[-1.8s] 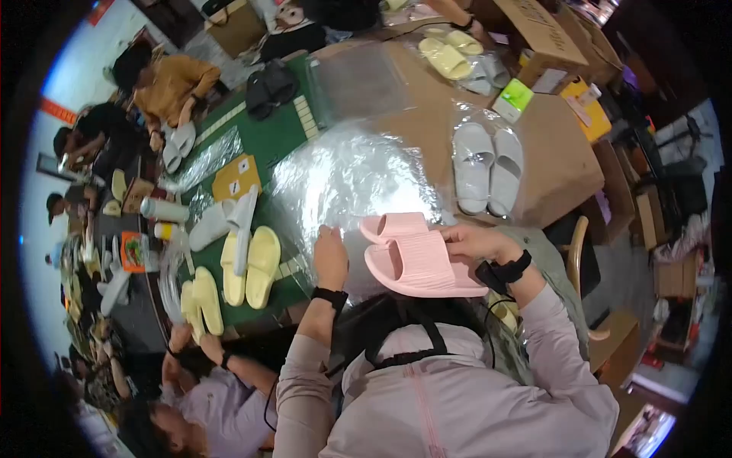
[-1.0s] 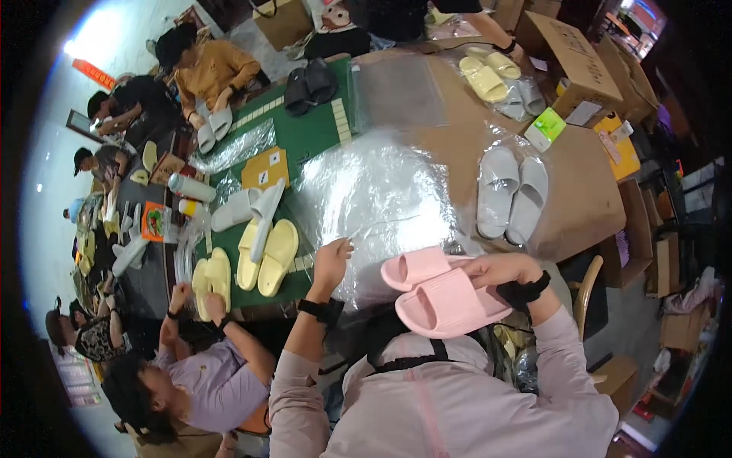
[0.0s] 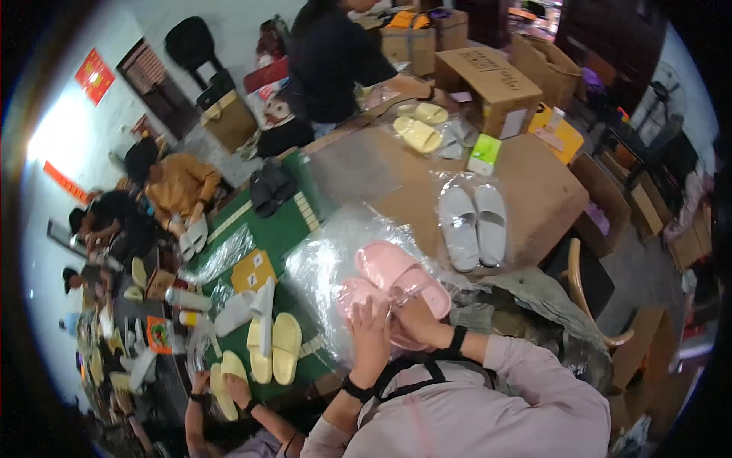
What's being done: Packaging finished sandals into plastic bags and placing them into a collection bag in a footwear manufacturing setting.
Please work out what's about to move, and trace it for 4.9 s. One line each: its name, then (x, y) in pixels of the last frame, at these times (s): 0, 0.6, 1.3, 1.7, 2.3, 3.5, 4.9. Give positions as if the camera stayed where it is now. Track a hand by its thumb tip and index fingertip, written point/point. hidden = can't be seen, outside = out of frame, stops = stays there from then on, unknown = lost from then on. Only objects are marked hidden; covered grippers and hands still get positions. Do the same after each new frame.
pair of pink sandals: (391, 292) (381, 295) (459, 211) (444, 212) (427, 219) (444, 239) (548, 406)
bagged pair of light grey sandals: (472, 226) (472, 226) (472, 226) (476, 220) (459, 219) (489, 233) hidden
clear plastic bag: (377, 281) (386, 290) (456, 214) (441, 216) (425, 223) (441, 237) (554, 409)
left hand: (384, 323)/(383, 303) (329, 265)/(337, 253) (427, 212)/(427, 212) (426, 258)/(421, 251) (419, 260)/(420, 259) (404, 193)/(409, 196) (472, 389)/(480, 391)
right hand: (396, 318)/(395, 311) (363, 289)/(365, 280) (505, 271)/(508, 263) (471, 235)/(502, 242) (455, 248)/(458, 254) (517, 199)/(508, 204) (594, 431)/(596, 427)

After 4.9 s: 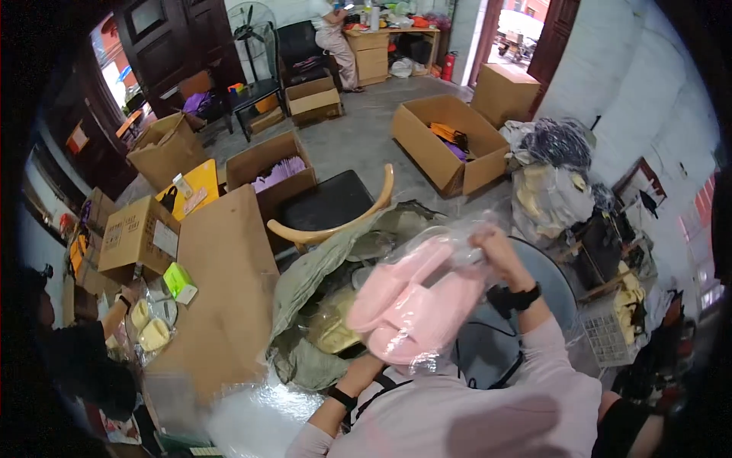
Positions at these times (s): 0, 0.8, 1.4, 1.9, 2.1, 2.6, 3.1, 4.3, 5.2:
pair of pink sandals: (416, 300) (367, 320) (361, 312) (390, 307) (389, 317) (408, 321) hidden hidden hidden
bagged pair of light grey sandals: hidden (399, 269) (395, 269) (374, 257) (344, 279) (377, 305) (361, 310) hidden hidden
clear plastic bag: (423, 293) (373, 317) (371, 307) (394, 300) (391, 308) (407, 320) hidden hidden hidden
large green woven sack: (343, 292) (363, 293) (357, 291) (352, 290) (353, 290) (354, 290) (341, 296) hidden (352, 274)
left hand: (383, 366)/(389, 357) (392, 376)/(417, 360) (396, 373)/(403, 366) (393, 373)/(407, 364) (396, 372)/(409, 364) (390, 358)/(402, 347) (390, 336)/(387, 336) (326, 380)/(314, 375) outside
right hand: (473, 240)/(470, 236) (413, 303)/(422, 286) (421, 278)/(416, 273) (416, 256)/(415, 256) (401, 261)/(401, 263) (408, 296)/(405, 292) (376, 280)/(372, 274) outside outside

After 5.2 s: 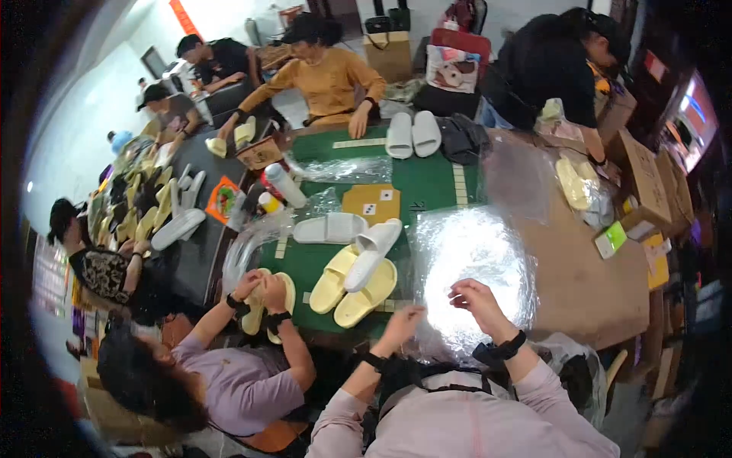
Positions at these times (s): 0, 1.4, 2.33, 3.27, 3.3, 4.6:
pair of light grey sandals: (352, 240) (389, 226) (480, 291) (494, 291) (492, 288) (518, 364)
left hand: (421, 316)/(422, 311) (387, 280)/(375, 258) (464, 316)/(461, 305) (440, 343)/(448, 324) (437, 346)/(446, 327) (462, 325)/(459, 324)
right hand: (460, 288)/(454, 290) (453, 287)/(445, 272) (507, 312)/(498, 288) (469, 315)/(467, 312) (467, 312)/(465, 309) (521, 367)/(514, 363)

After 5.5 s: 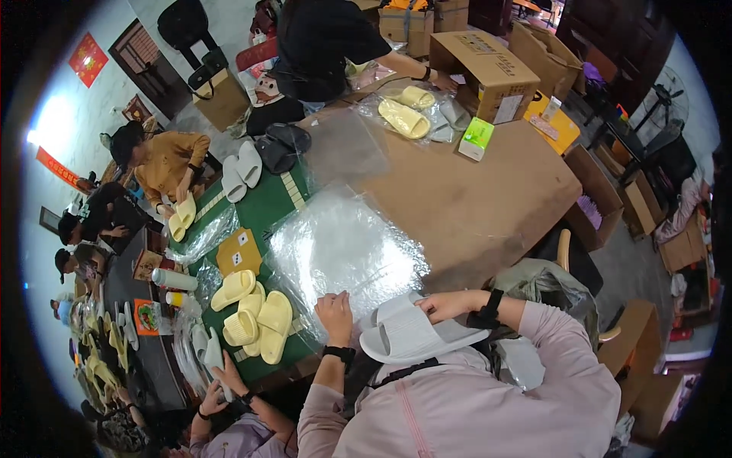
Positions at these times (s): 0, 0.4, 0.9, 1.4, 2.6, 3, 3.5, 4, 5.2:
pair of light grey sandals: (414, 330) (413, 321) (406, 317) (408, 297) (377, 246) (448, 236) (463, 219) stops
pair of yellow sandals: (238, 307) (238, 307) (238, 307) (238, 307) (238, 307) (225, 311) (225, 298) (267, 290) (350, 292)
clear plastic bag: (345, 258) (343, 255) (346, 256) (337, 263) (360, 258) (447, 243) (462, 222) stops
left hand: (346, 298)/(345, 297) (346, 302)/(343, 300) (360, 310)/(358, 299) (358, 294)/(357, 292) (401, 333)/(403, 328) (254, 304)/(238, 303) (227, 286)/(216, 282) (319, 288)/(303, 281) (361, 300)/(362, 295)
right hand: (425, 324)/(416, 324) (423, 319)/(414, 318) (418, 308)/(408, 311) (415, 289)/(411, 288) (373, 263)/(380, 254) (446, 248)/(450, 240) (445, 255)/(448, 252) (321, 308)/(311, 284) (389, 256)/(388, 246)

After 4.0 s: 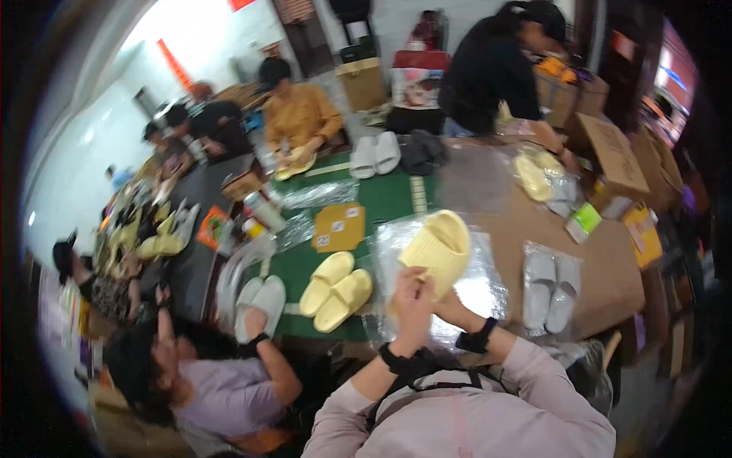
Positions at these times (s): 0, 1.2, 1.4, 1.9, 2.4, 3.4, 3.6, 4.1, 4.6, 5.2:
pair of yellow sandals: (435, 256) (452, 296) (446, 301) (443, 299) (463, 302) (465, 340) (471, 345) (465, 361) (474, 361) (473, 364)
left hand: (433, 283)/(423, 271) (433, 316)/(434, 312) (429, 330)/(427, 321) (429, 356)/(435, 339) (428, 354)/(430, 343) (410, 324)/(407, 325) (427, 331)/(424, 332) (427, 312)/(425, 316) (443, 338)/(447, 330) (416, 338)/(419, 328)
right hand: (417, 301)/(417, 278) (479, 289)/(481, 280) (464, 307)/(464, 298) (442, 315)/(443, 304) (473, 305)/(467, 299) (483, 339)/(475, 340) (490, 344)/(480, 344) (488, 358)/(473, 358) (493, 359)/(481, 357) (492, 363)/(480, 364)

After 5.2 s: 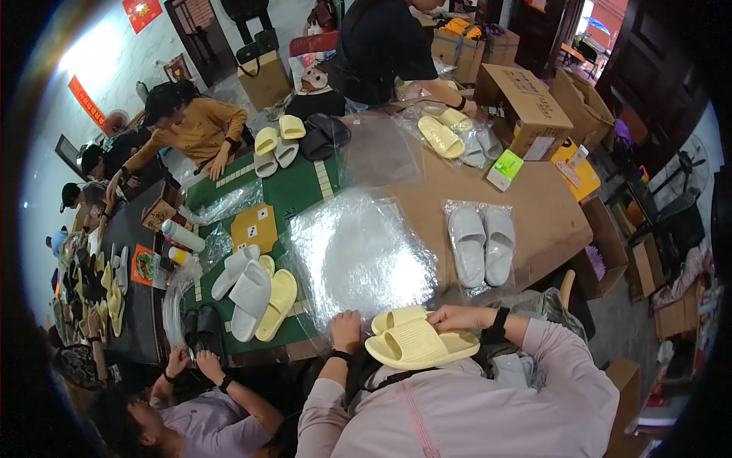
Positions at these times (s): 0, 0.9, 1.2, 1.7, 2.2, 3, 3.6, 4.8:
pair of yellow sandals: (417, 338) (417, 322) (408, 312) (409, 309) (398, 316) (397, 252) (476, 220) (464, 207)
pair of light grey sandals: (244, 286) (244, 286) (244, 286) (244, 286) (244, 286) (244, 286) (251, 283) (310, 251)
clear plastic bag: (360, 258) (353, 260) (341, 256) (351, 256) (356, 251) (394, 264) (479, 225) (461, 212)
left hand: (357, 323)/(357, 313) (350, 304)/(347, 294) (353, 303)/(347, 290) (363, 301)/(359, 292) (348, 293)/(347, 288) (409, 336)/(422, 317) (253, 287)/(234, 293) (284, 263)/(298, 256)
right hand: (435, 333)/(423, 337) (434, 313)/(425, 315) (424, 303)/(415, 306) (429, 302)/(425, 306) (418, 307)/(410, 312) (376, 274)/(375, 260) (500, 269)/(497, 253) (391, 298)/(383, 283)

